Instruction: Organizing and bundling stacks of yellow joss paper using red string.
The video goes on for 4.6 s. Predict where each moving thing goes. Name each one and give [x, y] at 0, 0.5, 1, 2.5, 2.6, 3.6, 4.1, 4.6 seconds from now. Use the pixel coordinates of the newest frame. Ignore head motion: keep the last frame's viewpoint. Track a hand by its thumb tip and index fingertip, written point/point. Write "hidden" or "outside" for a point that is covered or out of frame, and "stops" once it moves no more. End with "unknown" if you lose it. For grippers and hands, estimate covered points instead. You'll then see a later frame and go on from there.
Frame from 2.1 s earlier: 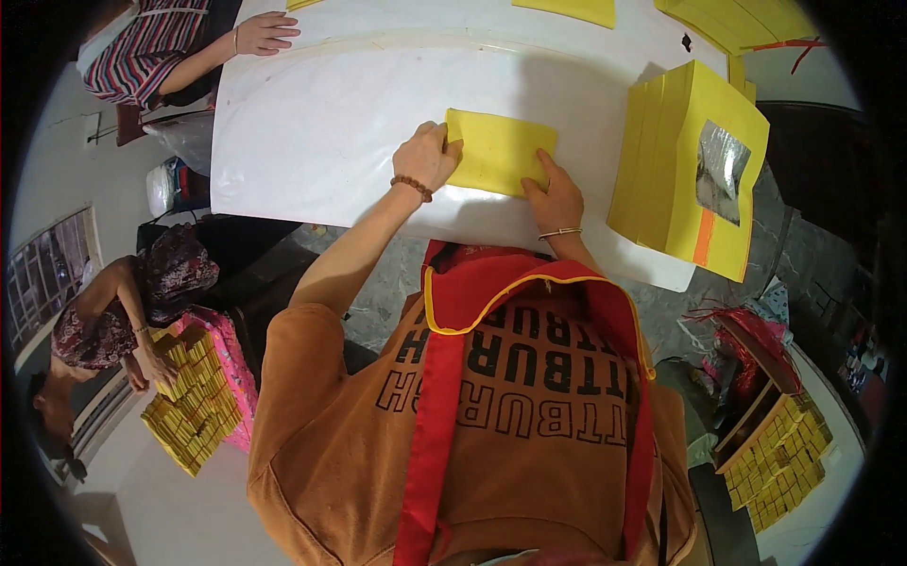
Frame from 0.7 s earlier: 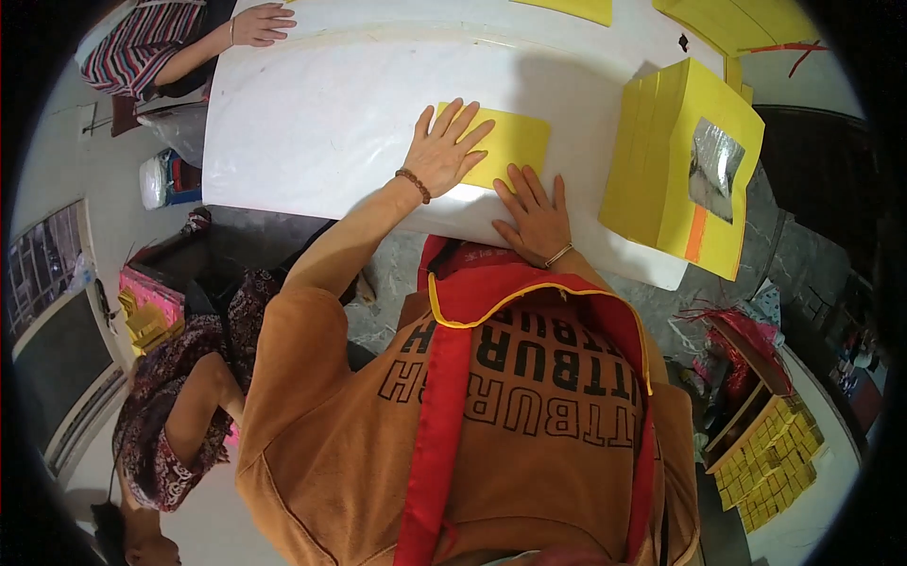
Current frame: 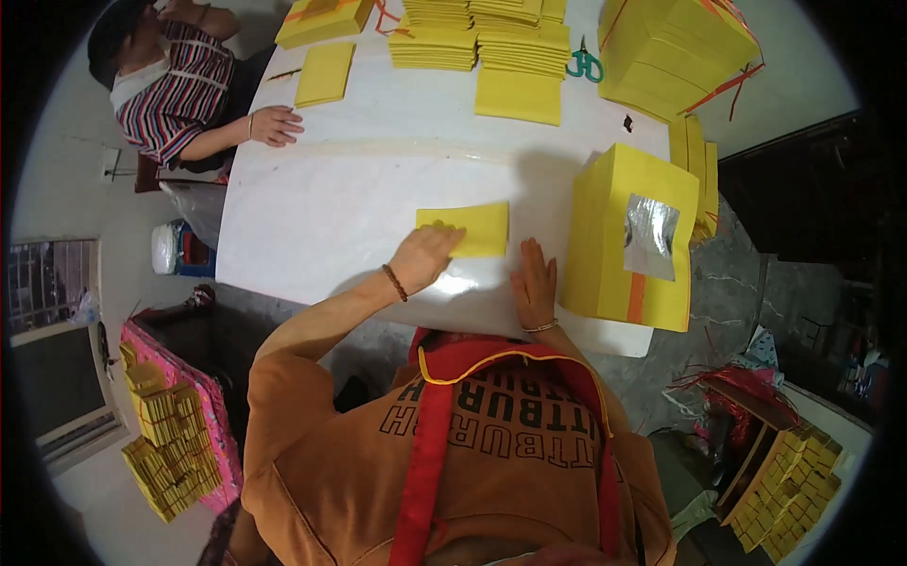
yellow joss paper packet: [462, 231] [520, 92] stops
left hand: [445, 254]/[463, 228] [509, 115]/[524, 93] [509, 124]/[518, 100] [613, 303]/[623, 292] [613, 300]/[620, 291] [622, 295]/[639, 283] [609, 309]/[631, 294] [595, 309]/[614, 305]
right hand: [512, 274]/[523, 245] [499, 280]/[509, 254] [496, 282]/[507, 257] [705, 291]/[663, 286] [709, 292]/[664, 286] [664, 294]/[663, 283] [665, 295]/[666, 283] [676, 308]/[671, 271]

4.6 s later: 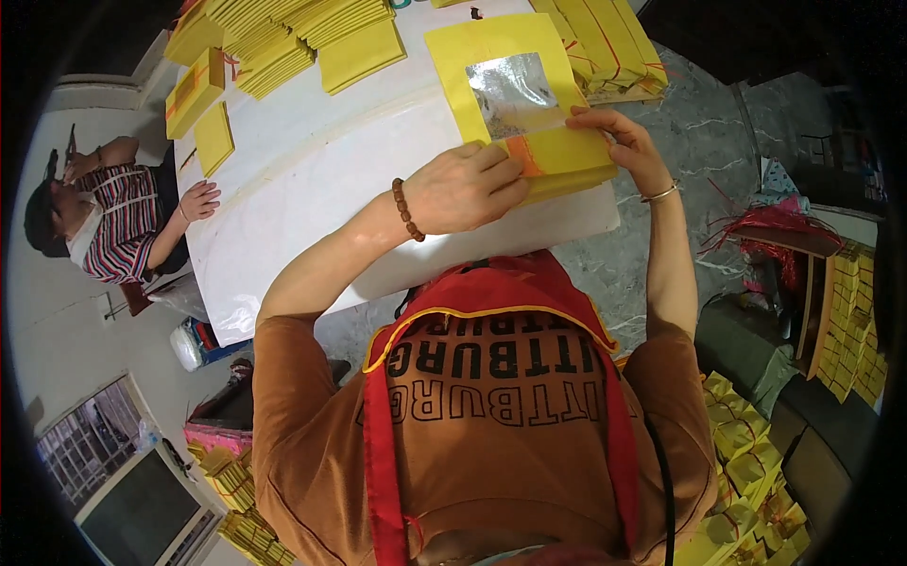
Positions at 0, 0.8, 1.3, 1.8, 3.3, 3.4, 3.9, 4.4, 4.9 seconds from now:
yellow joss paper packet: [513, 93] [514, 88] [517, 92] [369, 194] [455, 211] [464, 212] [479, 210] [453, 209] [428, 210]
left hand: [498, 199]/[515, 185] [490, 166]/[500, 153] [482, 152]/[509, 125] [330, 244]/[338, 224] [421, 223]/[411, 226] [429, 222]/[419, 228] [444, 212]/[431, 220] [446, 212]/[427, 191] [455, 225]/[446, 193]
right hand: [607, 155]/[577, 120] [608, 152]/[581, 125] [582, 144]/[575, 124] [430, 206]/[400, 185] [487, 226]/[485, 191] [492, 226]/[488, 201] [508, 222]/[506, 202] [482, 216]/[480, 196] [466, 250]/[454, 219]

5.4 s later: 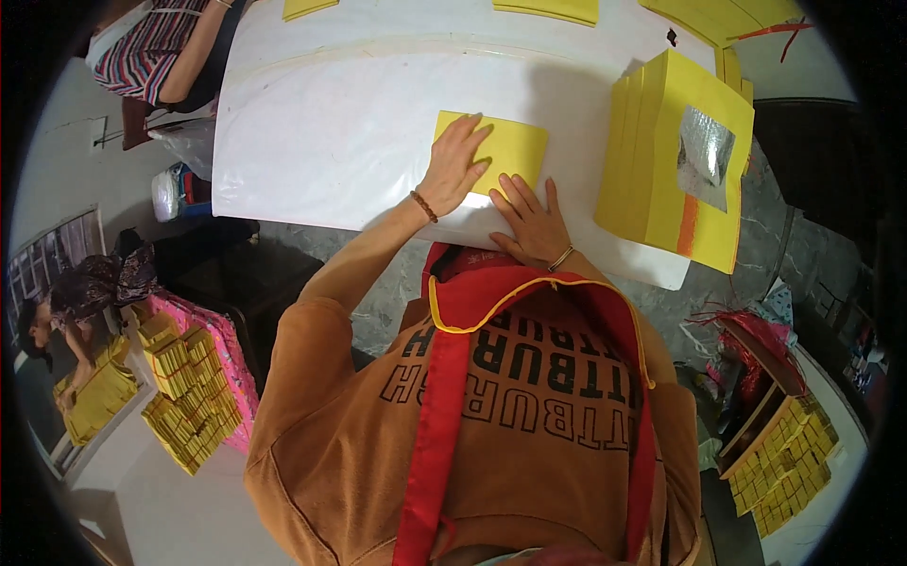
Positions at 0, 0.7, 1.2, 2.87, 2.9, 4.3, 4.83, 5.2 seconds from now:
yellow joss paper packet: [489, 156] [490, 123] outside stops
left hand: [488, 163]/[490, 127] [462, 144]/[488, 109] [528, 0]/outside [632, 136]/[654, 121] [640, 179]/[664, 163] [657, 196]/[646, 199] [637, 180]/[665, 171] [649, 187]/[664, 171]
right hand: [494, 236]/[495, 193] [541, 191]/[550, 159] [519, 197]/[529, 165] [705, 295]/[697, 272] [720, 275]/[717, 253] [738, 236]/[708, 222] [706, 232]/[711, 205] [706, 224]/[703, 200]

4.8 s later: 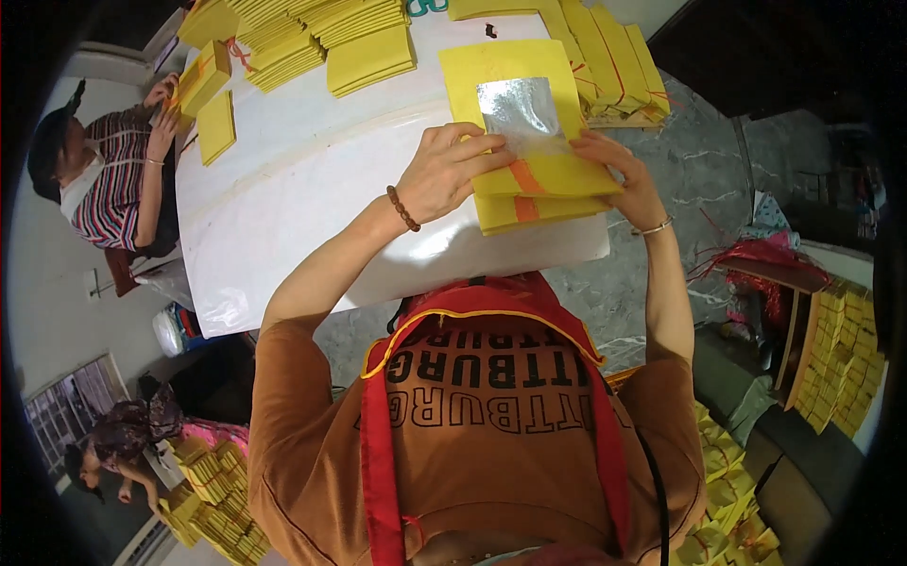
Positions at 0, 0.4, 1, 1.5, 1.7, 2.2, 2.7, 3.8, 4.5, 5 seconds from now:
yellow joss paper packet: [522, 117] [519, 127] [516, 131] [518, 102] [516, 107] [510, 107] [509, 102] [519, 96] [456, 32] [369, 56]
left hand: [483, 177]/[506, 154] [484, 178]/[493, 156] [476, 190]/[490, 176] [475, 107]/[454, 133] [474, 110]/[465, 126] [472, 111]/[470, 115] [460, 107]/[445, 105] [532, 147]/[545, 106] [449, 79]/[458, 37] [375, 78]/[384, 53]
right hand: [586, 184]/[574, 157] [579, 177]/[559, 158] [568, 176]/[548, 156] [572, 120]/[563, 105] [568, 120]/[566, 94] [565, 127]/[556, 111] [562, 124]/[556, 109] [556, 200]/[546, 149] [628, 134]/[617, 107] [601, 167]/[595, 140]

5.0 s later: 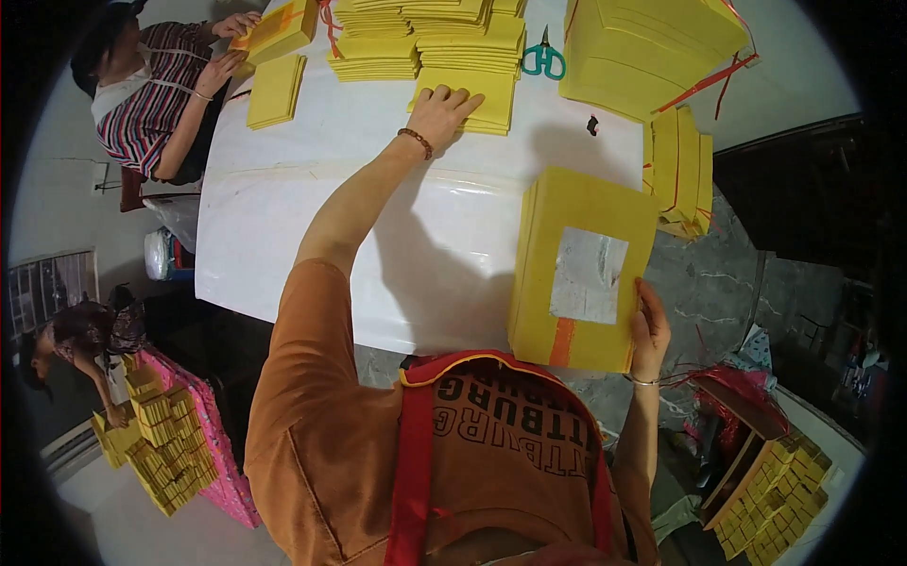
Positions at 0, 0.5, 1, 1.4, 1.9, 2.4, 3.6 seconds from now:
yellow joss paper packet: [588, 275] [588, 275] [588, 275] [585, 276] [588, 275] [583, 277] [560, 337]
left hand: [458, 118]/[479, 97] [460, 133]/[489, 107] [534, 204]/[558, 183] [548, 356]/[566, 328] [557, 318]/[555, 313] [550, 318]/[547, 318] [503, 360]/[526, 350]
right hand: [634, 313]/[640, 287] [628, 314]/[634, 287] [616, 327]/[613, 306] [621, 314]/[611, 301] [655, 307]/[617, 302] [660, 318]/[611, 303] [584, 372]/[576, 358]

